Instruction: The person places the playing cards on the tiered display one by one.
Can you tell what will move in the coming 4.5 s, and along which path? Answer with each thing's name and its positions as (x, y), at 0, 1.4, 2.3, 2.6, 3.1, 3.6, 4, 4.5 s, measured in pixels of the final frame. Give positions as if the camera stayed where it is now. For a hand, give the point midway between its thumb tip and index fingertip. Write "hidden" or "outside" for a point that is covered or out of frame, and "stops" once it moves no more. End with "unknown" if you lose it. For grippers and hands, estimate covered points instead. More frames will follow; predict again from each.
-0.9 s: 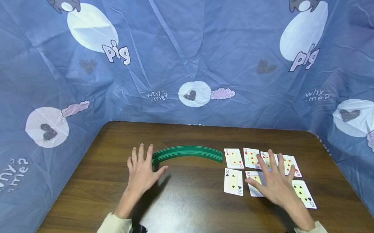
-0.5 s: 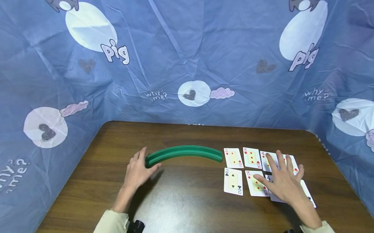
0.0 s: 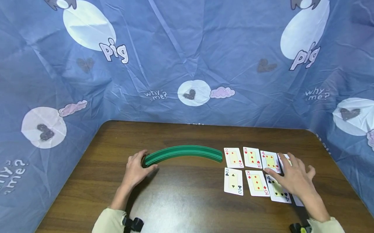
five of hearts playing card: (288, 162) (288, 162) (289, 164) (289, 164) (290, 163) (292, 162) (293, 162) (297, 164)
right hand: (267, 158) (281, 160) (280, 163) (280, 164) (280, 161) (283, 158) (286, 157) (293, 156)

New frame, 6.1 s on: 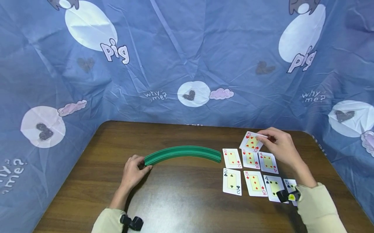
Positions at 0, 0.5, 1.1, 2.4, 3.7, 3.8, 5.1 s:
five of hearts playing card: (253, 142) (232, 139) (205, 139) (158, 146) (154, 149) stops
right hand: (252, 136) (231, 133) (204, 132) (159, 137) (154, 140) (155, 140) (200, 137)

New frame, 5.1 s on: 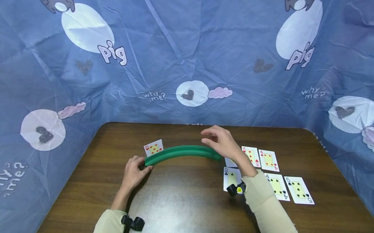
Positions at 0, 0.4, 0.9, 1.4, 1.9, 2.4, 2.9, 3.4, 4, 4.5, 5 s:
right hand: (199, 136) (214, 140) (233, 144) (258, 153) (273, 163) (282, 177) (287, 188) (287, 188) (290, 183) (294, 184) (301, 184)

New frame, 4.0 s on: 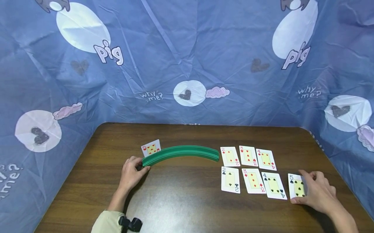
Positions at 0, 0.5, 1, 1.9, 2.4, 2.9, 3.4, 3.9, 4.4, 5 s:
five of spades playing card: (299, 187) (301, 188) (301, 193) (295, 179) (276, 163) (254, 152) (232, 144) (216, 142) (197, 144) (174, 148)
right hand: (287, 182) (291, 183) (298, 183) (294, 170) (275, 156) (253, 145) (233, 138) (216, 136) (197, 138) (174, 142)

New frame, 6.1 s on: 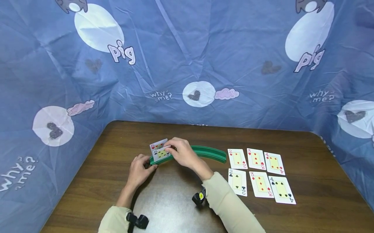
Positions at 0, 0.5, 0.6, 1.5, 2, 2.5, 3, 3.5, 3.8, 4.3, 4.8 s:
right hand: (164, 147) (162, 149) (162, 150) (174, 141) (191, 138) (212, 133) (234, 131) (249, 137) (257, 143) (262, 151) (263, 160)

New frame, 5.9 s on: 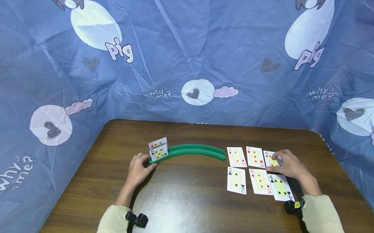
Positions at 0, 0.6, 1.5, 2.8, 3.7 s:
four of diamonds playing card: (273, 161) (273, 160) (274, 159) (281, 160) (265, 143)
right hand: (264, 161) (264, 162) (265, 157) (279, 151) (265, 137)

